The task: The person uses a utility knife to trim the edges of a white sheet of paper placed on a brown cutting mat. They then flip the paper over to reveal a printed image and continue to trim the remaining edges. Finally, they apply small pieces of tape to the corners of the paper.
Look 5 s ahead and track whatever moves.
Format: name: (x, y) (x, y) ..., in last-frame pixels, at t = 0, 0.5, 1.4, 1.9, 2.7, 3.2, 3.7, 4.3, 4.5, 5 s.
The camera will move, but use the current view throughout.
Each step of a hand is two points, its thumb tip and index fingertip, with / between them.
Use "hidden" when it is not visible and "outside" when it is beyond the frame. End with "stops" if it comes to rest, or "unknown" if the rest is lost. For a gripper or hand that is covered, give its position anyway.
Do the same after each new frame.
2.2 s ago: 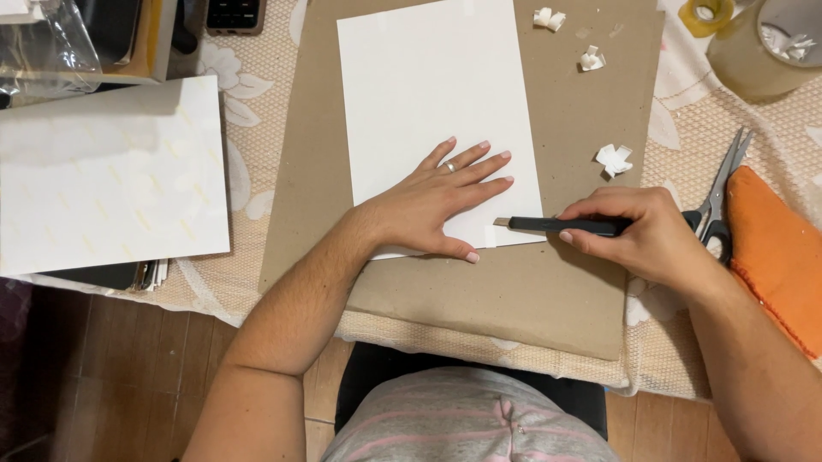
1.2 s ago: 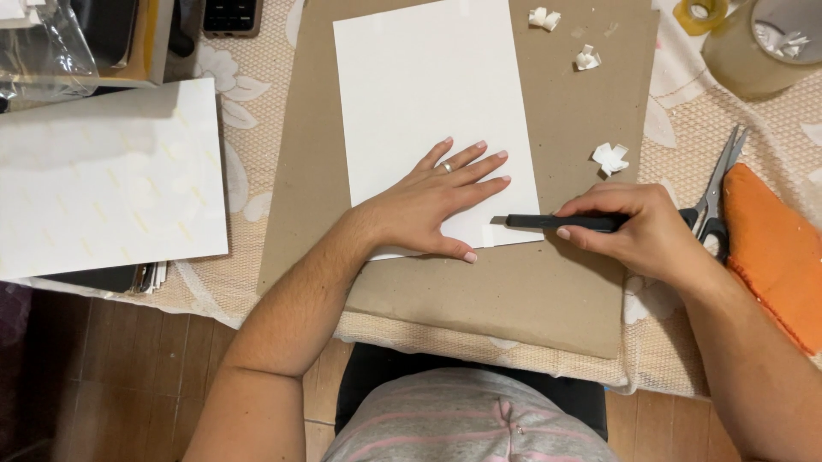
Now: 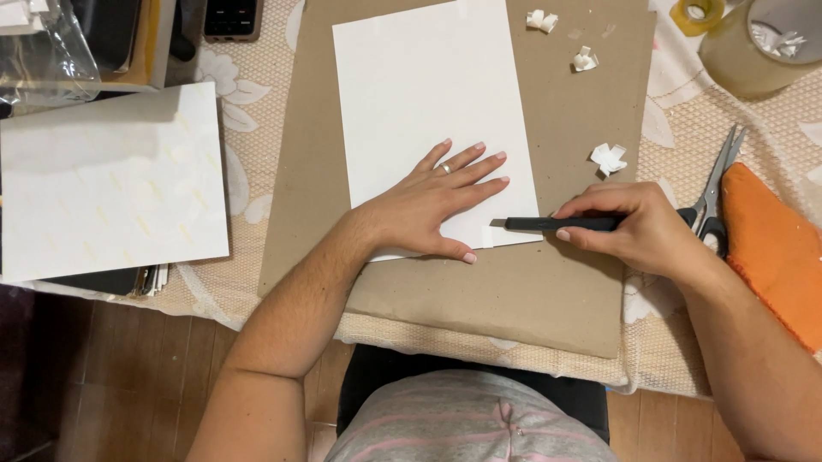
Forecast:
black utility knife with red end: (569, 223) (566, 224) (569, 225) (568, 232) (577, 215) (572, 160) (592, 182) stops
left hand: (479, 261)/(507, 181) (478, 261)/(508, 181) (479, 261)/(509, 181) (479, 261)/(509, 179) (477, 261)/(508, 180) (491, 248)/(509, 168) (493, 254)/(508, 168) stops
right hand: (561, 237)/(556, 221) (560, 237)/(553, 219) (561, 237)/(555, 219) (559, 246)/(554, 228) (570, 226)/(570, 212) (552, 209)/(559, 194) (503, 223)/(501, 217) (496, 227)/(493, 218) (497, 224)/(496, 216) (500, 227)/(501, 211)

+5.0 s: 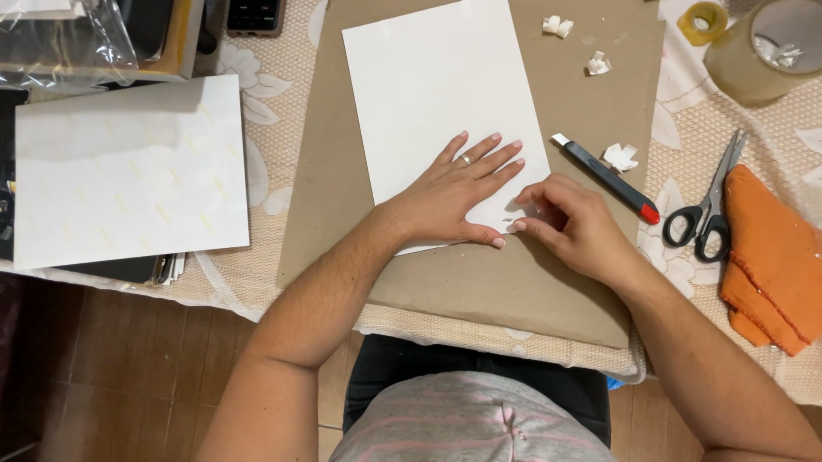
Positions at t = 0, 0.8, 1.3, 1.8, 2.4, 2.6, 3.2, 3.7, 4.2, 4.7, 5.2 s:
black utility knife with red end: (606, 180) (606, 180) (606, 180) (606, 180) (606, 180) (606, 180) (606, 180) (614, 139) (530, 182) (518, 195) (521, 204)
left hand: (509, 250)/(525, 165) (499, 217)/(523, 166) (499, 215)/(522, 165) (499, 217)/(522, 166) (498, 217)/(521, 167) (500, 216)/(520, 167) (476, 174)/(494, 113) (436, 244)/(470, 158) (436, 237)/(470, 159) stops
right hand: (519, 221)/(520, 206) (515, 238)/(509, 230) (517, 246)/(514, 240) (518, 250)/(512, 246) (513, 266)/(513, 259) (507, 294)/(516, 268) (531, 224)/(544, 223) (643, 153)/(647, 160) (542, 190)/(535, 174) (522, 205)/(523, 182) (523, 216)/(519, 198)

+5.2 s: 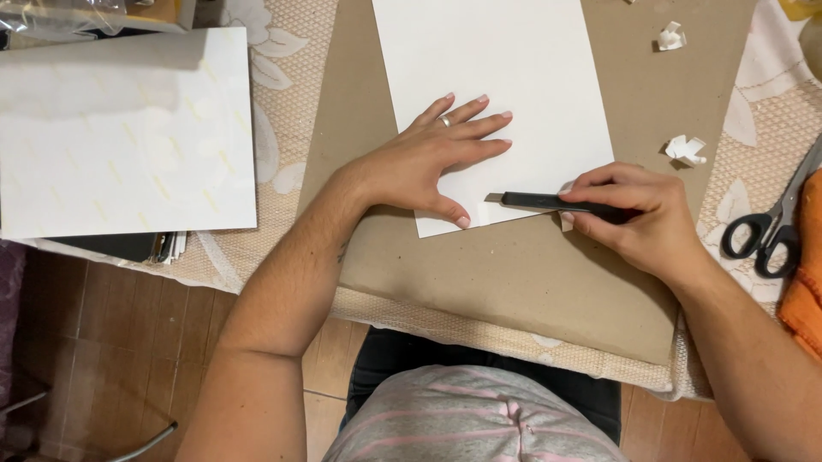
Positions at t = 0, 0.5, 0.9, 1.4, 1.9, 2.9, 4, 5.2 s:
black utility knife with red end: (565, 204) (566, 204) (567, 206) (569, 205) (566, 208) (567, 209) (566, 205) (585, 166)
right hand: (565, 216)/(562, 196) (563, 215)/(563, 196) (564, 221)/(565, 202) (563, 218)/(565, 200) (560, 222)/(562, 205) (559, 221)/(561, 202) (562, 217)/(568, 198) (496, 217)/(503, 205)

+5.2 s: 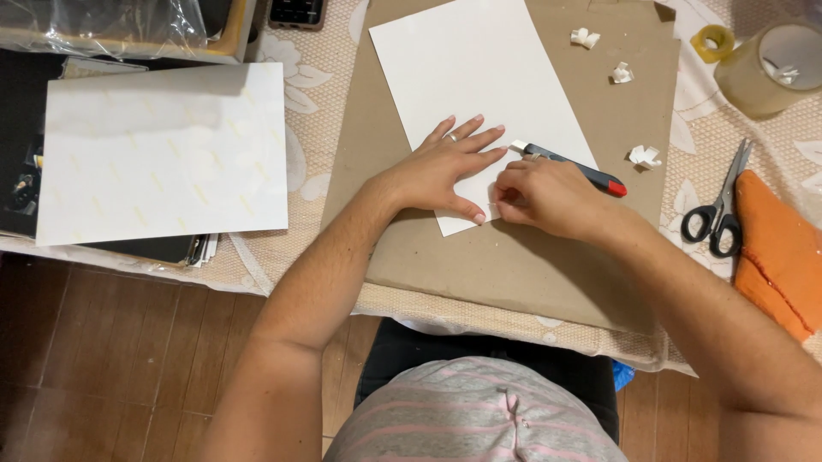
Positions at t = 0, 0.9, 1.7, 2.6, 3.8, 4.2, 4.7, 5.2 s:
white sheet of paper: (483, 109) (483, 109) (483, 109) (483, 109) (488, 106) (501, 95) (517, 107) (520, 109)
black utility knife with red end: (572, 168) (572, 168) (572, 168) (572, 168) (618, 145) (625, 144) (636, 189) (636, 189)
left hand: (488, 228)/(509, 153) (487, 229)/(507, 153) (488, 228)/(506, 153) (489, 227)/(507, 152) (437, 213)/(484, 201) (465, 188)/(474, 176) (500, 224)/(500, 212) (520, 231)/(506, 208)
right hand: (501, 214)/(505, 205) (497, 214)/(504, 212) (502, 225)/(504, 225) (506, 249)/(507, 242) (614, 165)/(624, 153) (630, 157)/(636, 145) (557, 195)/(536, 202) (532, 216)/(526, 209)

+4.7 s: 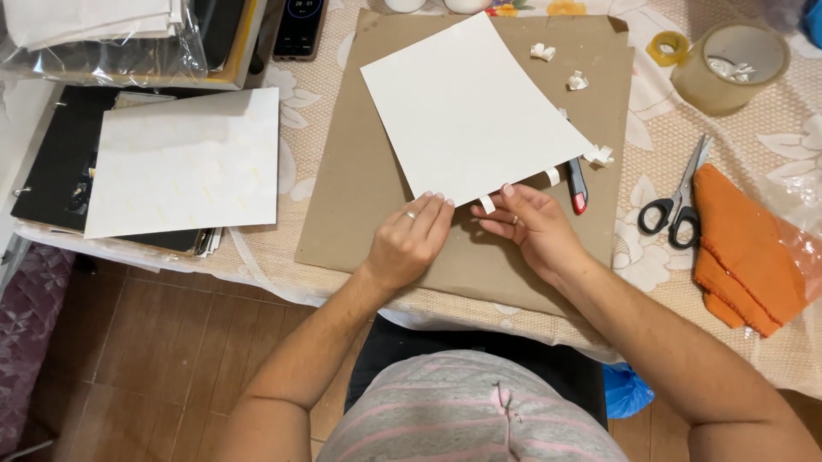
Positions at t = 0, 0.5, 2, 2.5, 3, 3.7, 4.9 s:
white sheet of paper: (470, 113) (472, 114) (376, 202) (374, 189) (427, 90) hidden outside
purple printed sheet: hidden hidden hidden hidden (652, 208) (506, 61) (511, 110)
left hand: (449, 213)/(451, 204) (466, 219)/(453, 199) (309, 229)/(275, 204) (416, 272)/(429, 259) (365, 145)/(365, 131) outside outside
right hand: (504, 188)/(490, 197) (484, 208)/(481, 203) unknown

